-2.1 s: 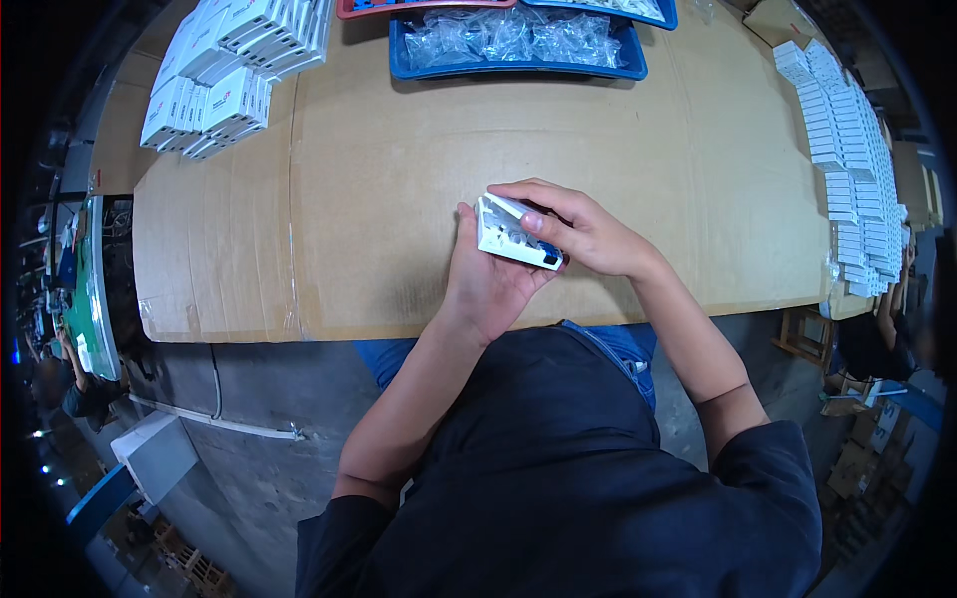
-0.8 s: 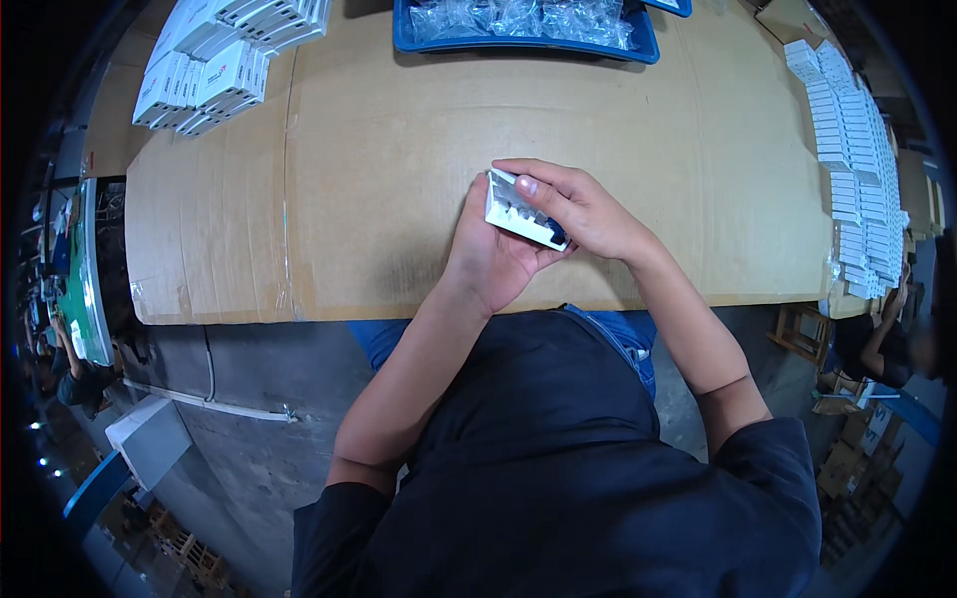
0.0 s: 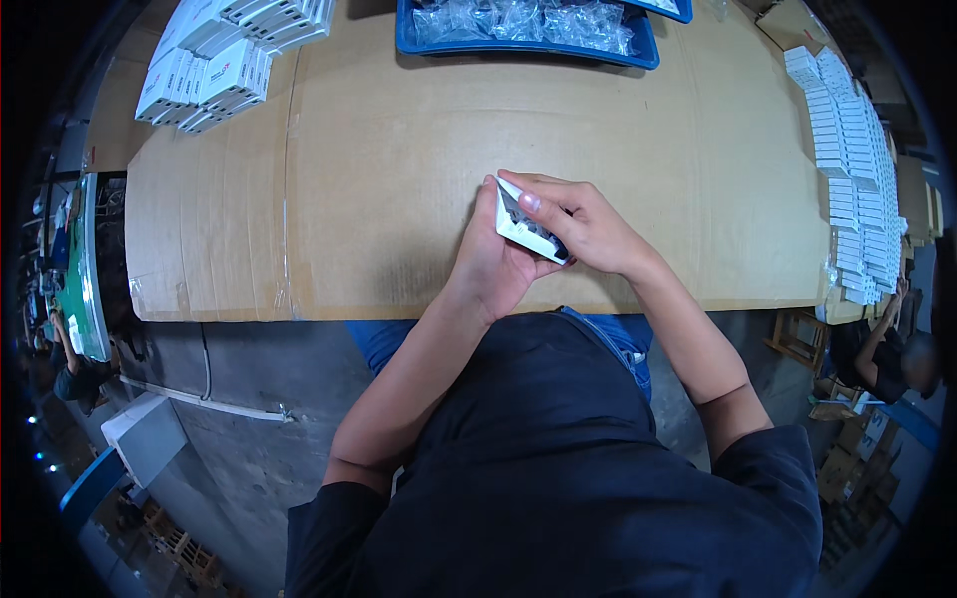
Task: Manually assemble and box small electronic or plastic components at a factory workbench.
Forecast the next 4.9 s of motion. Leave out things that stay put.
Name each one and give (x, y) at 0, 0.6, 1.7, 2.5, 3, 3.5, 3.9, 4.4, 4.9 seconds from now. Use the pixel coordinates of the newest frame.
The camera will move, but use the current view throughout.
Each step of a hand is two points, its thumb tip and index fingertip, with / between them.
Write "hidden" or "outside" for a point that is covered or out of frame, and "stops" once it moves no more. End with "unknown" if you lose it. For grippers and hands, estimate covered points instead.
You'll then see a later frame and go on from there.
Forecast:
white plastic device case: (525, 223) (527, 235) (534, 259) (531, 255) (507, 229) (536, 202) (537, 228) (538, 233) (533, 236)
left hand: (488, 180)/(545, 181) (480, 188)/(533, 186) (479, 211)/(545, 203) (546, 288)/(564, 212) (483, 238)/(486, 162) (503, 235)/(472, 169) (525, 263)/(512, 211) stops
right hand: (520, 201)/(500, 185) (530, 280)/(505, 188) (537, 309)/(517, 201) (572, 263)/(561, 226) (537, 262)/(536, 211) (552, 229)/(554, 170) (558, 254)/(557, 202) (554, 257)/(554, 208) (554, 251)/(549, 207)

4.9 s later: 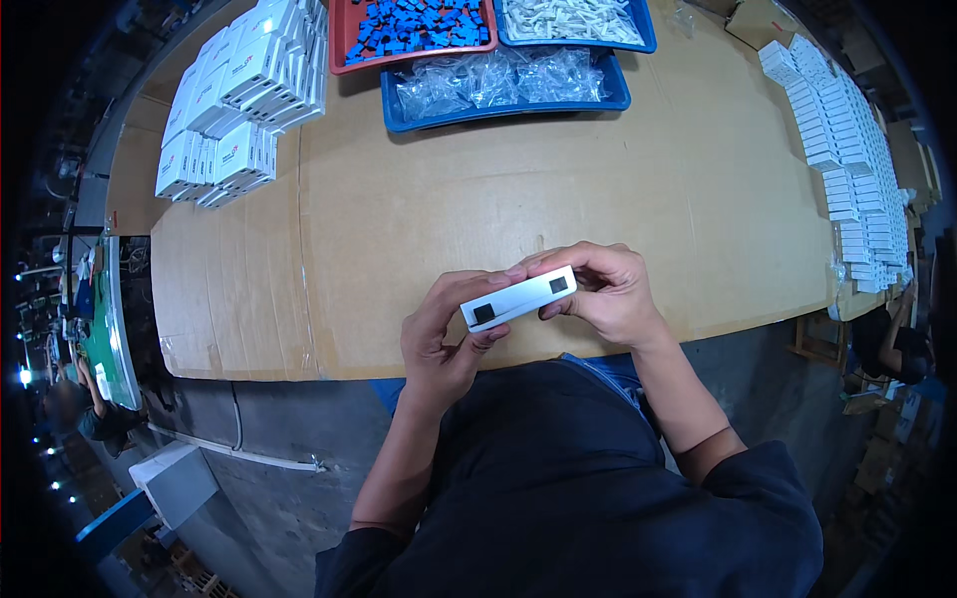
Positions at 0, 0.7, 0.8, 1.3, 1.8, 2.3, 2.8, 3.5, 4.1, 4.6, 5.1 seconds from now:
white plastic device case: (519, 299) (513, 309) (511, 306) (502, 280) (509, 272) (497, 289) (513, 273) (511, 252) (562, 224) (584, 218) (758, 166)
left hand: (510, 325)/(496, 282) (511, 327)/(498, 294) (511, 324)/(498, 291) (501, 298)/(486, 266) (505, 301)/(492, 266) (442, 262)/(492, 260) (500, 291)/(493, 265) (485, 271)/(491, 246) (486, 277)/(488, 251) (497, 274)/(503, 259) (580, 266)/(589, 251)
right hand: (541, 309)/(531, 271) (526, 327)/(513, 292) (525, 325)/(514, 291) (527, 301)/(524, 265) (531, 294)/(526, 255) (543, 290)/(518, 247) (527, 276)/(516, 252) (511, 276)/(536, 208) (610, 192)/(536, 214) (599, 219)/(559, 179) (739, 169)/(773, 154)

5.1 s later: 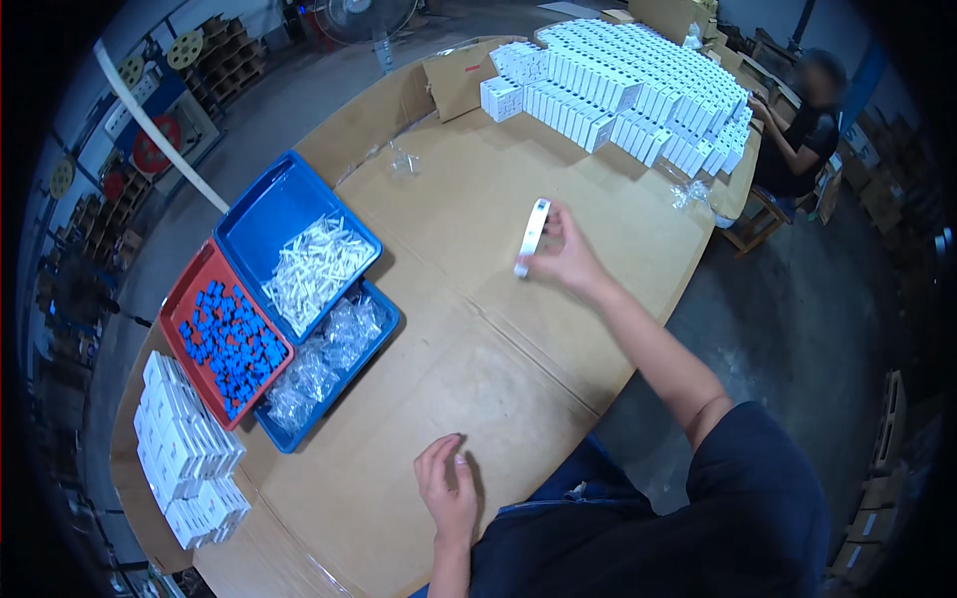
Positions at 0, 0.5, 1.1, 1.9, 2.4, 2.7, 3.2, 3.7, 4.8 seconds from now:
white plastic device case: (532, 238) (568, 78) (546, 72) (547, 69) (550, 69) hidden hidden hidden hidden
left hand: (460, 457)/(457, 442) (495, 426)/(474, 403) (510, 433)/(481, 405) (509, 432)/(480, 406) (509, 423)/(481, 398) (505, 414)/(475, 395) (474, 435)/(463, 421) (318, 561)/(312, 559) (325, 563)/(327, 562)
right hand: (521, 260)/(543, 203) (537, 90)/(575, 73) (526, 79)/(564, 67) (526, 90)/(549, 80) (543, 98)/(554, 83) (499, 182)/(501, 181) (467, 409)/(460, 404) (260, 371)/(252, 356) (150, 378)/(155, 345)

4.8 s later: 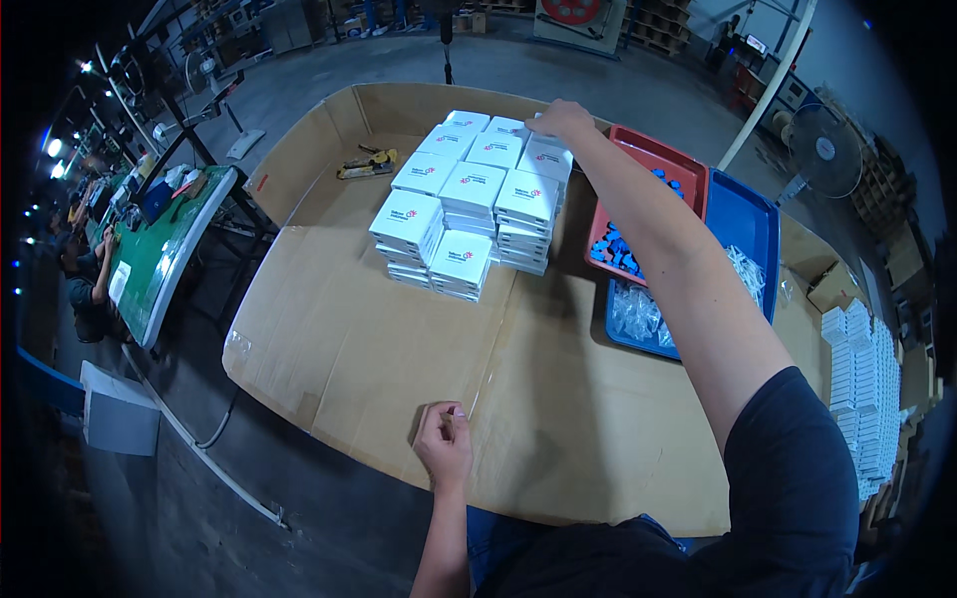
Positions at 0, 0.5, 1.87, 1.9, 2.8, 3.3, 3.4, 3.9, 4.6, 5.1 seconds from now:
white plastic device case: (550, 129) (610, 154) (653, 453) (654, 455) (645, 457) (644, 457) (645, 457) (643, 457) (623, 443) (635, 443)
left hand: (457, 411)/(456, 412) (451, 406)/(451, 407) (652, 436)/(661, 433) (652, 438)/(661, 435) (645, 442)/(657, 439) (645, 443)/(655, 441) (647, 443)/(655, 442) (644, 443)/(652, 441) (633, 436)/(632, 423) (648, 448)/(636, 406)
right hand: (526, 125)/(553, 119) (589, 197)/(634, 123) (660, 475)/(679, 431) (657, 478)/(677, 433) (644, 483)/(663, 436) (641, 488)/(656, 438) (644, 489)/(656, 439) (653, 489)/(657, 440) (661, 474)/(655, 430) (639, 478)/(652, 437)

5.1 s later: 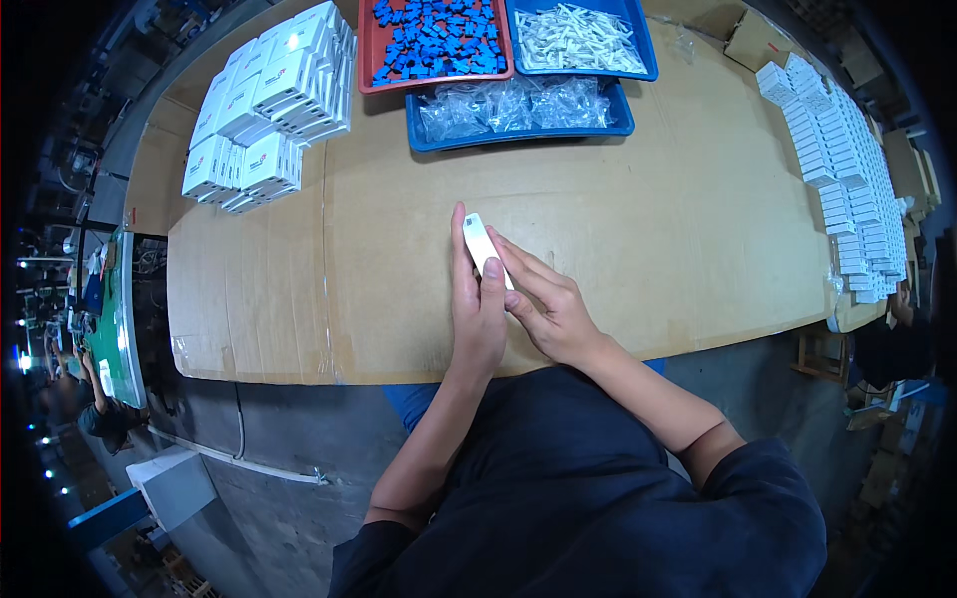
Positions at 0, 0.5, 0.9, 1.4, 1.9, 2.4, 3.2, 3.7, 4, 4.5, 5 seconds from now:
white plastic device case: (486, 254) (488, 264) (489, 267) (481, 267) (472, 276) (474, 287) (468, 272) (505, 294) (507, 295) (504, 292) (474, 272)
left hand: (487, 255)/(463, 210) (486, 264)/(470, 218) (491, 271)/(472, 225) (490, 279)/(447, 218) (484, 295)/(453, 230) (462, 303)/(457, 244) (457, 294)/(455, 228) (465, 259)/(520, 251) (468, 261)/(517, 252) (464, 261)/(516, 252) (438, 260)/(464, 238)
right hand: (499, 297)/(493, 240) (507, 294)/(498, 245) (512, 292)/(501, 249) (508, 269)/(492, 243) (480, 296)/(475, 252) (484, 303)/(473, 259) (491, 296)/(490, 245) (497, 336)/(492, 264) (496, 340)/(495, 272) (501, 329)/(494, 264) (507, 295)/(484, 258)

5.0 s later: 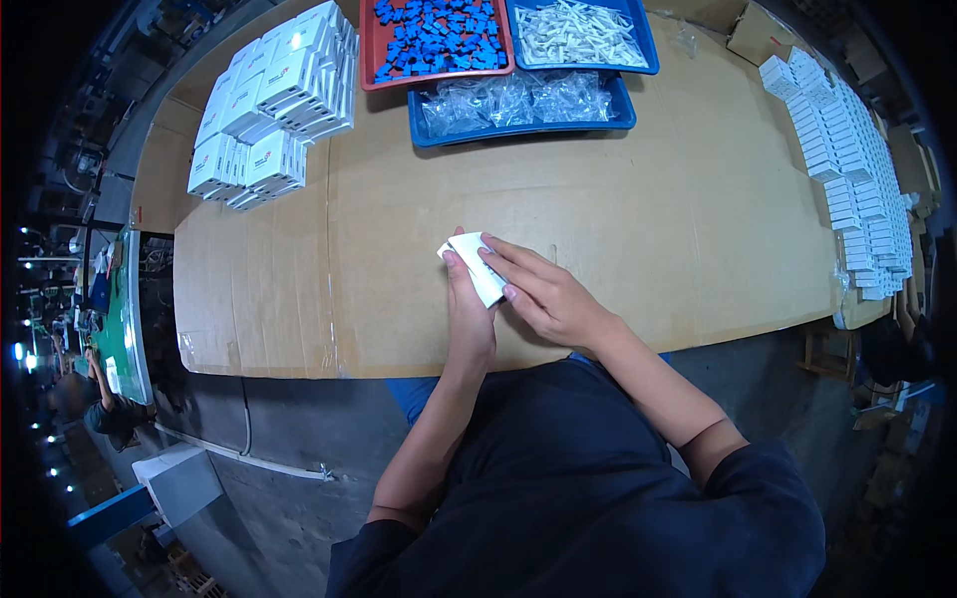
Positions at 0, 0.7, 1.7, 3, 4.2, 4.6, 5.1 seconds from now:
white plastic device case: (476, 266) (479, 268) (491, 263) (471, 269) (484, 275) (477, 282) (485, 292)
left hand: (440, 254)/(467, 233) (457, 258)/(488, 254) (508, 292)/(458, 216) (452, 285)/(443, 226) (507, 301)/(457, 230) (488, 308)/(462, 246) (478, 317)/(468, 249)
right hand: (508, 288)/(485, 252) (505, 295)/(491, 255) (512, 256)/(495, 253) (491, 305)/(482, 262) (495, 280)/(490, 248) (484, 291)/(476, 256) (499, 293)/(484, 257)

